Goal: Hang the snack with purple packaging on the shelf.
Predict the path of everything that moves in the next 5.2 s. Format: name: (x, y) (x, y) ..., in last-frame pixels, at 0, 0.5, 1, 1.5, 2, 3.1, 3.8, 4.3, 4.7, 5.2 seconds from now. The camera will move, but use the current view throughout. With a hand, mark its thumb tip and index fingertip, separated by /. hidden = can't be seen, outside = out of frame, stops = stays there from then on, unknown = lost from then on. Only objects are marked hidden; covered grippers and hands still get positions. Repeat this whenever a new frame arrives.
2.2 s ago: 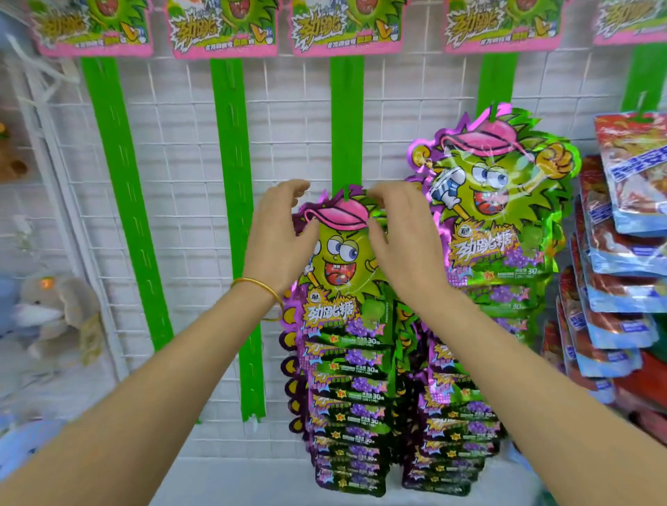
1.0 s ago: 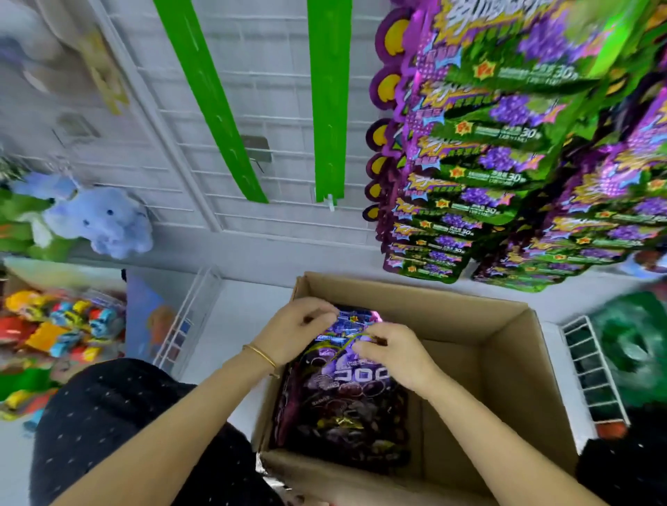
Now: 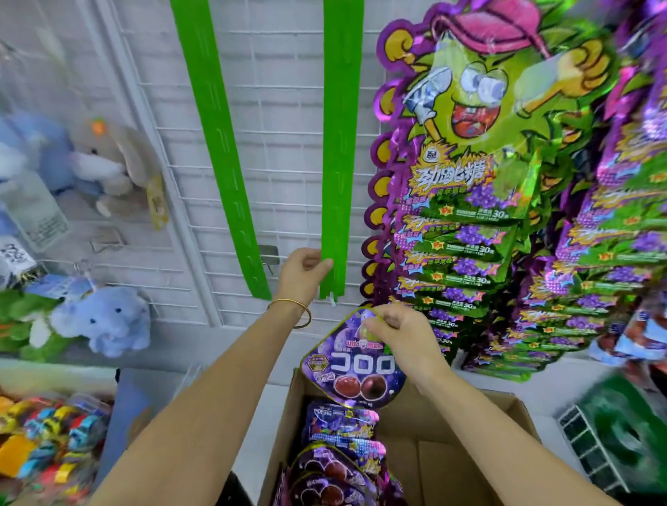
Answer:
purple grape gummy pouch: (354, 361) (329, 310) (327, 321) (331, 321) (326, 335) stops
purple grape gummy pouch: (336, 469) (336, 469) (336, 469) (336, 469) (322, 468) (317, 404) (350, 379) (360, 381) (343, 348) (355, 349)
left hand: (328, 261)/(322, 256) (329, 258)/(318, 269) (332, 261)/(328, 269) (320, 286)/(327, 277) (276, 360)/(282, 343) (323, 411)/(323, 378) (361, 383)/(364, 364) (341, 349)/(340, 344) (308, 326)/(306, 331) (313, 257)/(306, 244)
right hand: (364, 317)/(363, 326) (341, 266)/(343, 268) (342, 274)/(348, 282) (348, 289)/(349, 294) (314, 462)/(308, 438) (345, 388)/(342, 378) (365, 333)/(346, 349) (366, 348)/(355, 347) (374, 329)/(373, 333) (372, 311)/(367, 326)

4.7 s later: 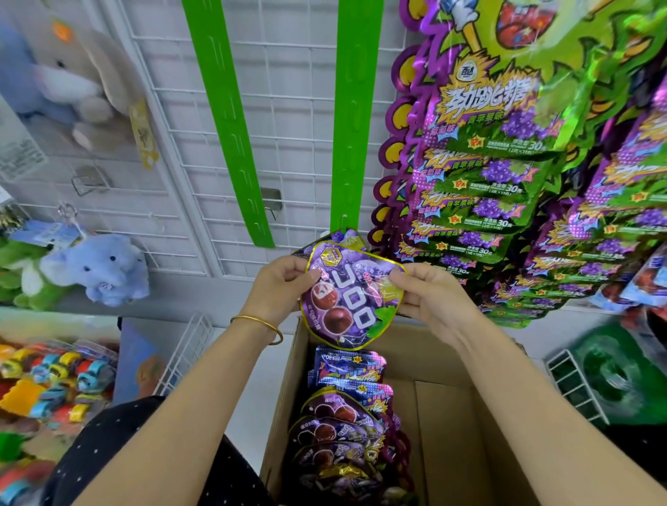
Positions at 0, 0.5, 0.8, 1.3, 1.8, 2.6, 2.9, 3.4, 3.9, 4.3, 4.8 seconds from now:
purple grape gummy pouch: (351, 295) (364, 292) (346, 249) (340, 227) (339, 229) (342, 258) stops
purple grape gummy pouch: hidden hidden hidden hidden hidden hidden (346, 459) (382, 486) (376, 374) (374, 333) (353, 222)
left hand: (317, 272)/(315, 276) (322, 199)/(313, 185) (353, 168)/(340, 179) (355, 165)/(337, 181) (355, 166)/(342, 181) (311, 246)/(311, 219) (312, 306)/(312, 288) (332, 320)/(338, 314) (359, 342)/(361, 340) (358, 316)/(355, 312) (367, 130)/(348, 153)
right hand: (386, 275)/(385, 278) (384, 256)/(380, 272) (365, 204)/(371, 197) (363, 185)/(365, 181) (367, 185)/(370, 180) (389, 284)/(388, 265) (359, 442)/(362, 439) (388, 463)/(392, 466) (392, 334)/(388, 341) (382, 291)/(376, 288) (368, 171)/(365, 190)

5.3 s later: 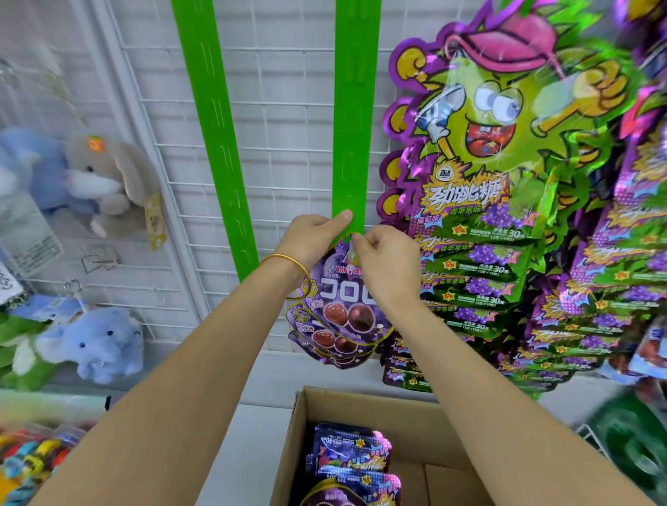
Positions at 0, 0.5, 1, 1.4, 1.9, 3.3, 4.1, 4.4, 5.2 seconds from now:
purple grape gummy pouch: (342, 295) (341, 302) (346, 325) stops
purple grape gummy pouch: hidden hidden outside outside (385, 449) (342, 273) (340, 254) (339, 273) (348, 284)
left hand: (353, 210)/(326, 234) (317, 268)/(318, 255) (321, 403)/(332, 392) (365, 455)/(370, 448) (365, 418)/(364, 423) (353, 177)/(345, 202) (350, 176)/(343, 197) (343, 182)/(342, 203) (313, 388)/(323, 371)
right hand: (357, 231)/(364, 255) (384, 280)/(378, 264) outside outside (399, 398)/(397, 400) (359, 216)/(368, 217) (363, 194)/(370, 191) (355, 213)/(364, 212) outside/(382, 502)

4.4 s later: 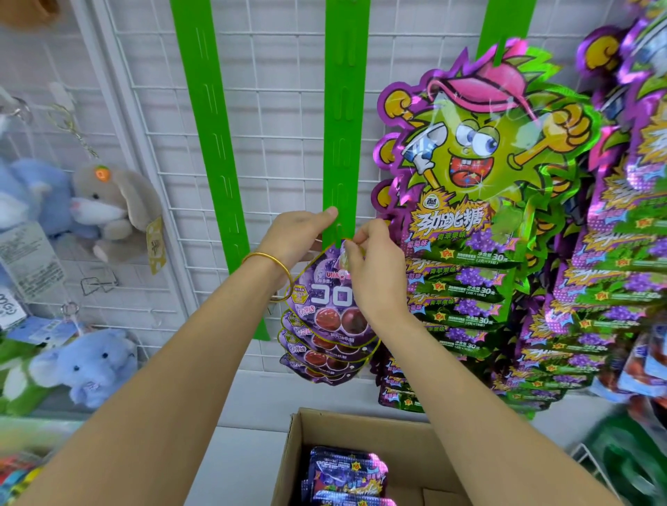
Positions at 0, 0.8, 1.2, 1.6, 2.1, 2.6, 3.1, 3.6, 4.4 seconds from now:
purple grape gummy pouch: (333, 295) (340, 311) stops
purple grape gummy pouch: hidden outside outside (368, 501) (363, 443) (362, 347) (344, 244) (340, 240) (342, 272)
left hand: (337, 208)/(337, 228) (309, 409)/(318, 392) (315, 409)/(326, 397) (352, 469)/(354, 457) (324, 411)/(323, 414) (317, 255)/(312, 243) (353, 170)/(334, 185) (348, 170)/(345, 181) (296, 311)/(294, 286)
right hand: (349, 237)/(357, 236) outside outside (363, 458)/(364, 466) (394, 411)/(388, 418) (378, 291)/(368, 299) (356, 184)/(361, 180) (358, 178)/(359, 178) (388, 335)/(380, 325)

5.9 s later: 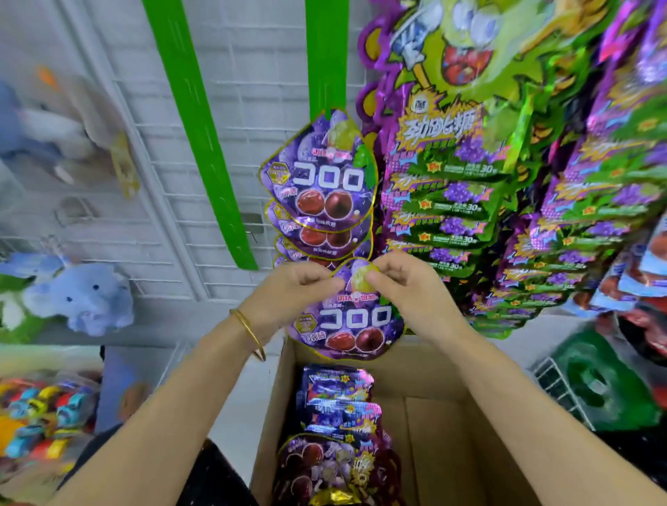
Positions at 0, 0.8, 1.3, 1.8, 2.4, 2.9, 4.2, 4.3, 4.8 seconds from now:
purple grape gummy pouch: (347, 315) (332, 113) (329, 124) (324, 139) (320, 153) stops
purple grape-cluster gummy pouch: hidden hidden hidden hidden (337, 481) (341, 483) (374, 373) (373, 359) (359, 343)
left hand: (342, 283)/(332, 299) outside/(317, 18) outside/(319, 10) (303, 64)/(305, 59) (298, 330)/(306, 313) (315, 332)/(319, 322) (356, 366)/(336, 350) (348, 372)/(345, 362) (350, 312)/(348, 324)
right hand: (366, 273)/(366, 284) (350, 28)/(340, 11) (350, 38)/(343, 23) (352, 78)/(342, 59) (374, 405)/(368, 401) (357, 492)/(359, 477) (411, 375)/(405, 383) (414, 368)/(405, 369) (366, 290)/(360, 279)

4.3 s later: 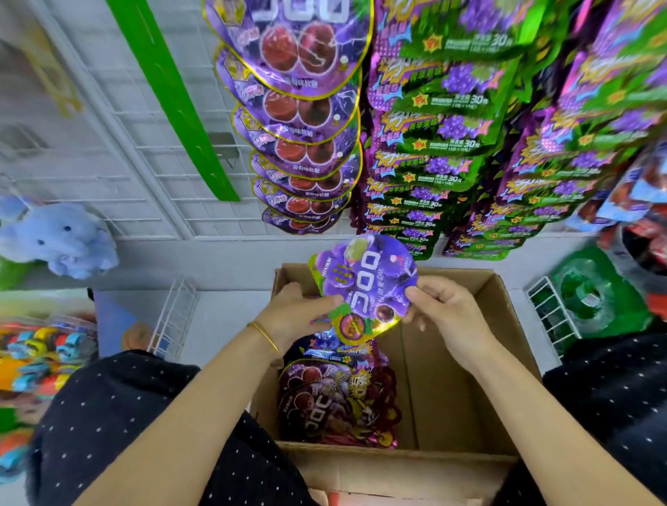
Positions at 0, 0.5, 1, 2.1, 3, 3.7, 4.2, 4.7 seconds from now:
purple grape-cluster gummy pouch: (365, 286) (348, 269) outside outside outside stops
purple grape gummy pouch: hidden hidden hidden hidden hidden (323, 395) (358, 306) (345, 200)
left hand: (340, 299)/(336, 291) (336, 235)/(334, 249) outside outside (298, 218)/(301, 198) (290, 264)/(297, 251) (331, 292)/(334, 280) (295, 212)/(296, 193)
right hand: (406, 292)/(397, 293) (352, 210)/(345, 199) outside outside (367, 258)/(360, 253) (336, 377)/(337, 371) (342, 266)/(343, 271) (380, 156)/(375, 167)

